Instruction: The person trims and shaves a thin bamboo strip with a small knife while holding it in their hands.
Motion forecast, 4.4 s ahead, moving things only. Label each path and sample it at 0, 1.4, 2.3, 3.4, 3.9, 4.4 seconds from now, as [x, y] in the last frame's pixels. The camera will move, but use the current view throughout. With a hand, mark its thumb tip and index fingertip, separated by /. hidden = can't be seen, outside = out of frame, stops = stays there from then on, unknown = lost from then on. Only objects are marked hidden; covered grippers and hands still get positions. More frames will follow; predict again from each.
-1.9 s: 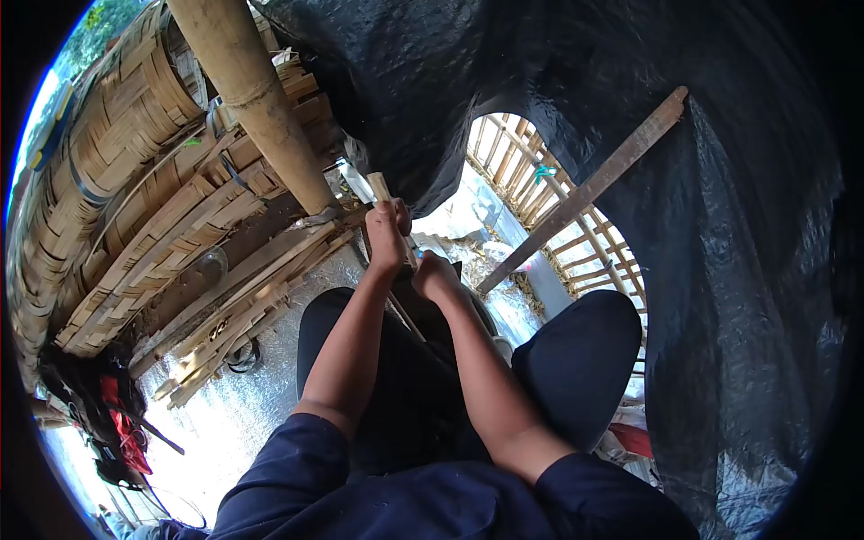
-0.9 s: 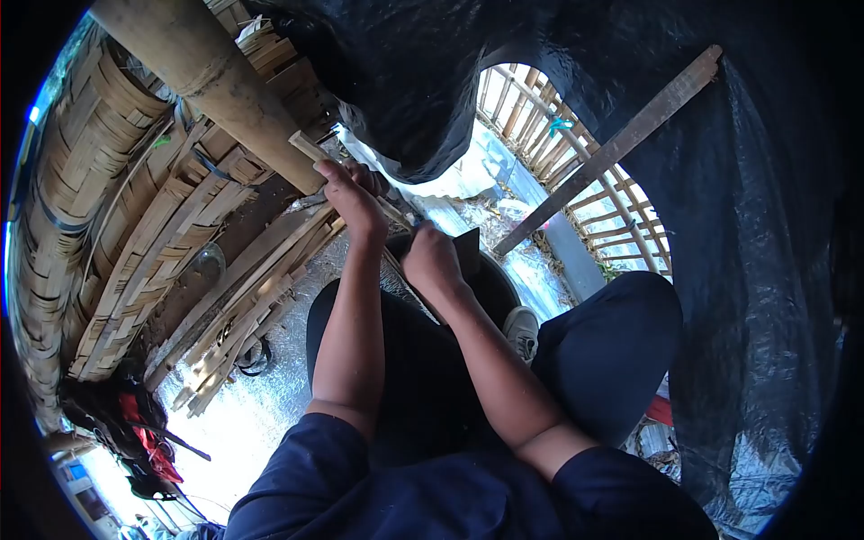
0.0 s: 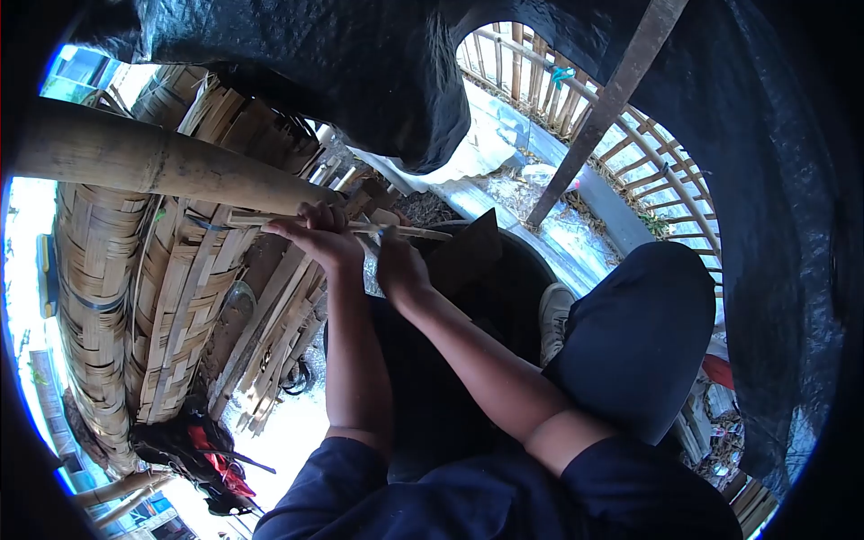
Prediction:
small knife with blue handle: [378, 236] [422, 245] [414, 225] [439, 233] stops
left hand: [265, 230]/[311, 225] [255, 233]/[299, 224] [276, 219]/[325, 216] [274, 216]/[324, 211] stops
right hand: [389, 249]/[392, 243] [422, 259]/[426, 253] [418, 238]/[424, 237] [439, 245]/[446, 239] [443, 250]/[451, 249] [431, 244]/[438, 244]

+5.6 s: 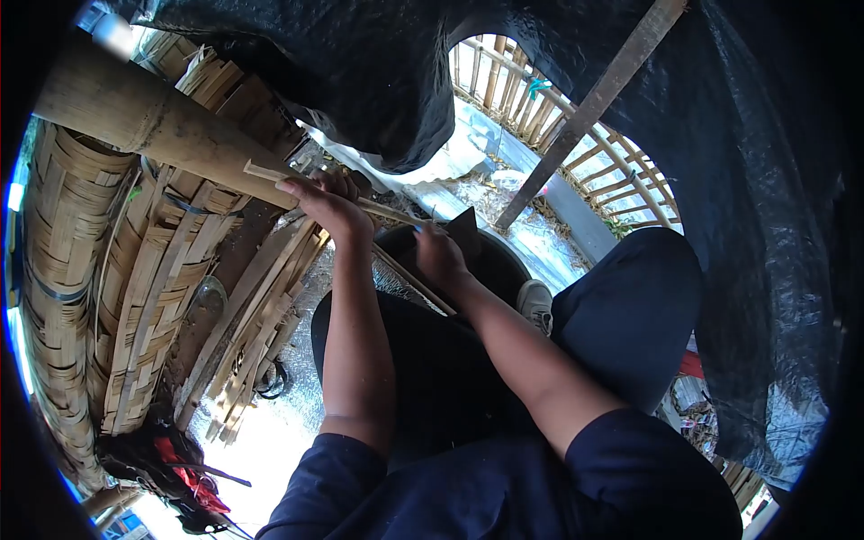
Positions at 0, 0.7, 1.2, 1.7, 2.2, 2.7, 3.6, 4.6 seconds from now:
small knife with blue handle: [416, 225] [419, 225] [421, 233] [402, 217] [397, 217] [435, 233] [411, 223] [446, 241]
right hand: [420, 234]/[426, 237] [420, 233]/[425, 233] [424, 245]/[430, 249] [400, 229]/[406, 228] [397, 227]/[400, 233] [429, 237]/[429, 238] [420, 235]/[422, 237] [446, 248]/[450, 252]

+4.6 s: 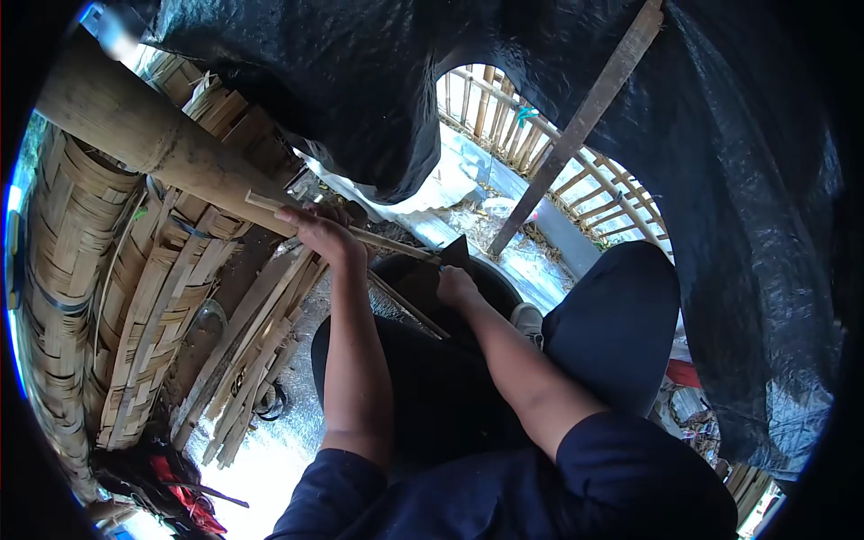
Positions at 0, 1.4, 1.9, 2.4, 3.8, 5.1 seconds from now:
thin bamboo strip: [347, 229] [337, 228] [339, 219] [370, 207] [365, 230] [373, 210]
small knife with blue handle: [439, 267] [459, 280] hidden hidden hidden [432, 192]
left hand: [276, 210]/[320, 219] [266, 216]/[314, 226] [266, 212]/[310, 206] [332, 182]/[353, 183] [279, 220]/[330, 223] [391, 182]/[387, 183]
right hand: [439, 274]/[443, 278] [461, 284]/[467, 291] [491, 286]/[493, 296] [478, 287]/[482, 297] [388, 256]/[391, 251] [437, 180]/[417, 187]

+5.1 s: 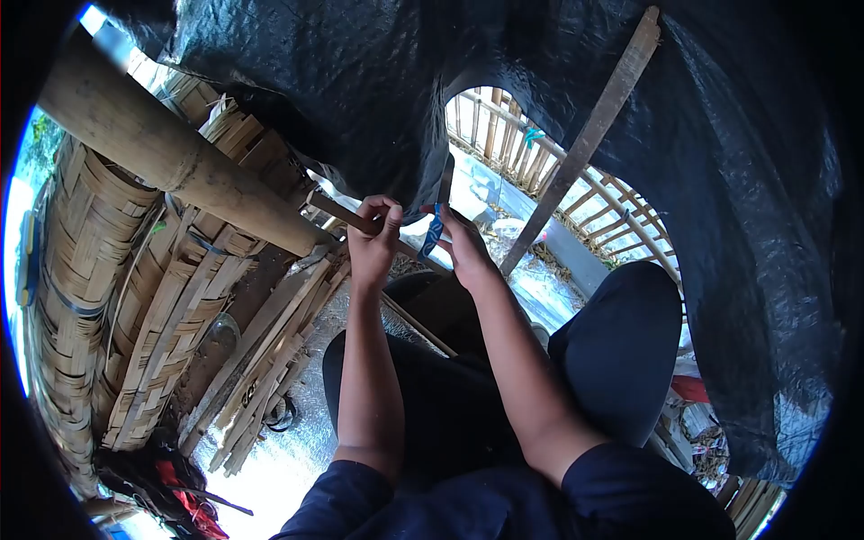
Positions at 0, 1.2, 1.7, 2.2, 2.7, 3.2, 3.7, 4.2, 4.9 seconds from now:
thin bamboo strip: [382, 234] [362, 240] [370, 237] [369, 240] [373, 239] [383, 236] [379, 237] [365, 240] [370, 240]
small knife with blue handle: [439, 216] [355, 183] [371, 179] [366, 180] [369, 181] [391, 177] [368, 182] [344, 189] [346, 185]
left hand: [399, 207]/[396, 208] [354, 209]/[372, 203] [365, 208]/[379, 203] [362, 207]/[377, 203] [363, 203]/[382, 200] [385, 204]/[403, 201] [370, 204]/[386, 199] [347, 206]/[360, 201] [347, 206]/[359, 196]
right hand: [442, 205]/[424, 212] [390, 246]/[390, 218] [407, 232]/[400, 206] [497, 194]/[436, 168] [442, 194]/[443, 158] [462, 196]/[453, 147] [413, 214]/[412, 186] [385, 239]/[402, 197] [415, 234]/[426, 231]

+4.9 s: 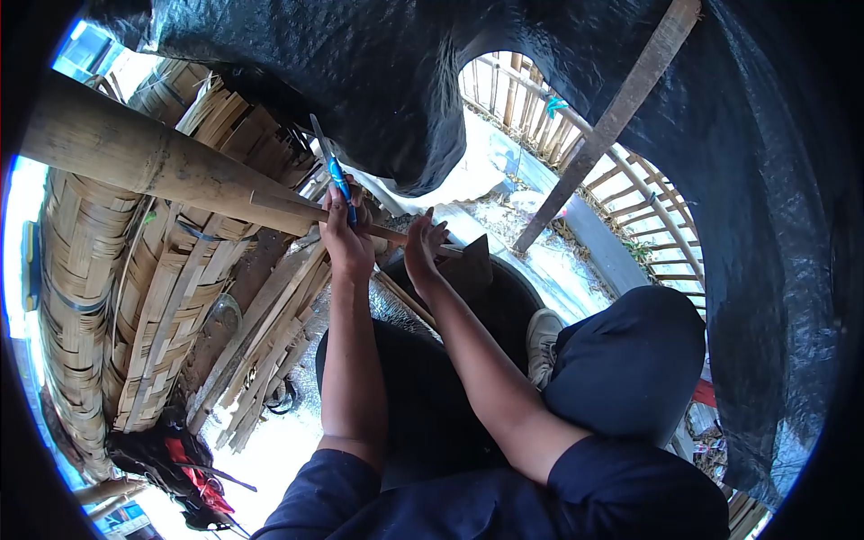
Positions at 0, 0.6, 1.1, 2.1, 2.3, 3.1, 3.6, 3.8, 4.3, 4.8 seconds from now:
thin bamboo strip: [362, 227] [356, 225] [362, 219] [394, 232] [402, 234] [398, 244] [376, 281] [379, 291] [397, 281] [400, 259]
small knife with blue handle: [333, 166] [336, 167] [350, 161] [420, 173] [411, 184] [444, 161] [495, 183] [526, 224] [499, 255] [481, 253]
left hand: [335, 190]/[349, 177] [341, 193]/[353, 179] [350, 184]/[370, 176] [427, 214]/[430, 209] [411, 202]/[428, 196] [397, 205]/[408, 185] [352, 242]/[376, 232] [352, 248]/[369, 239] [383, 260]/[382, 230] [387, 229]/[399, 220]
right hand: [419, 214]/[433, 209] [500, 177]/[404, 147] [465, 172]/[434, 133] [233, 144]/[304, 28] [525, 33]/outside [423, 169]/[414, 174] [486, 205]/[494, 205] [531, 248]/[535, 236] [503, 272]/[509, 269] [480, 267]/[487, 264]

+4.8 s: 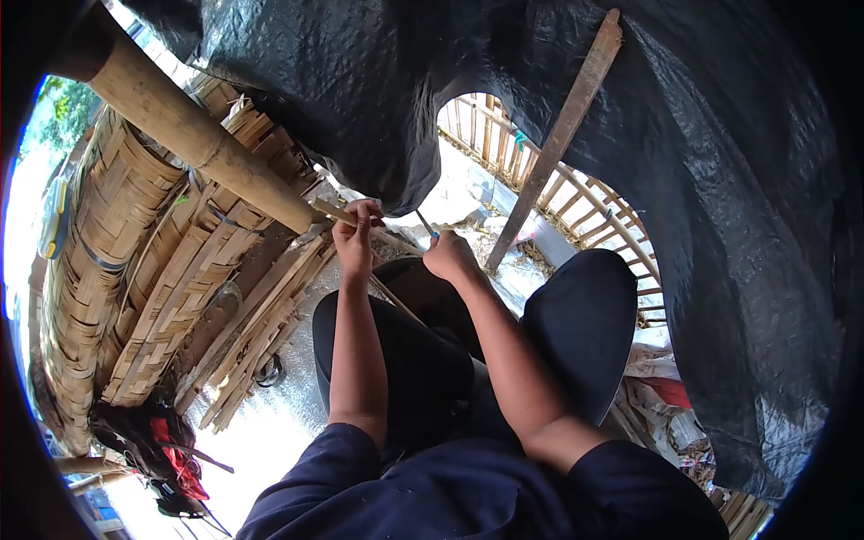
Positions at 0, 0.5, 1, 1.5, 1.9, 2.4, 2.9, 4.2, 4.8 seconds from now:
thin bamboo strip: [373, 231] [358, 238] [347, 235] [348, 235] [350, 235] [355, 235] [364, 238] [363, 220] [342, 219]
small knife with blue handle: [433, 236] [431, 245] [431, 248] [430, 253] [433, 253] [417, 258] [375, 256] [389, 233] [380, 235]
left hand: [365, 209]/[374, 205] [334, 203]/[348, 191] [324, 204]/[352, 190] [324, 202]/[355, 215] [333, 206]/[359, 219] [309, 215]/[364, 226] [308, 212]/[331, 232] [318, 194]/[339, 217] [301, 180]/[320, 206]
right hand: [432, 245]/[439, 246] [426, 251]/[436, 253] [431, 252]/[441, 254] [429, 266]/[436, 265] [433, 262]/[442, 264] [419, 259]/[423, 265] [369, 279]/[379, 268] [388, 244]/[395, 245] [386, 243]/[392, 247]

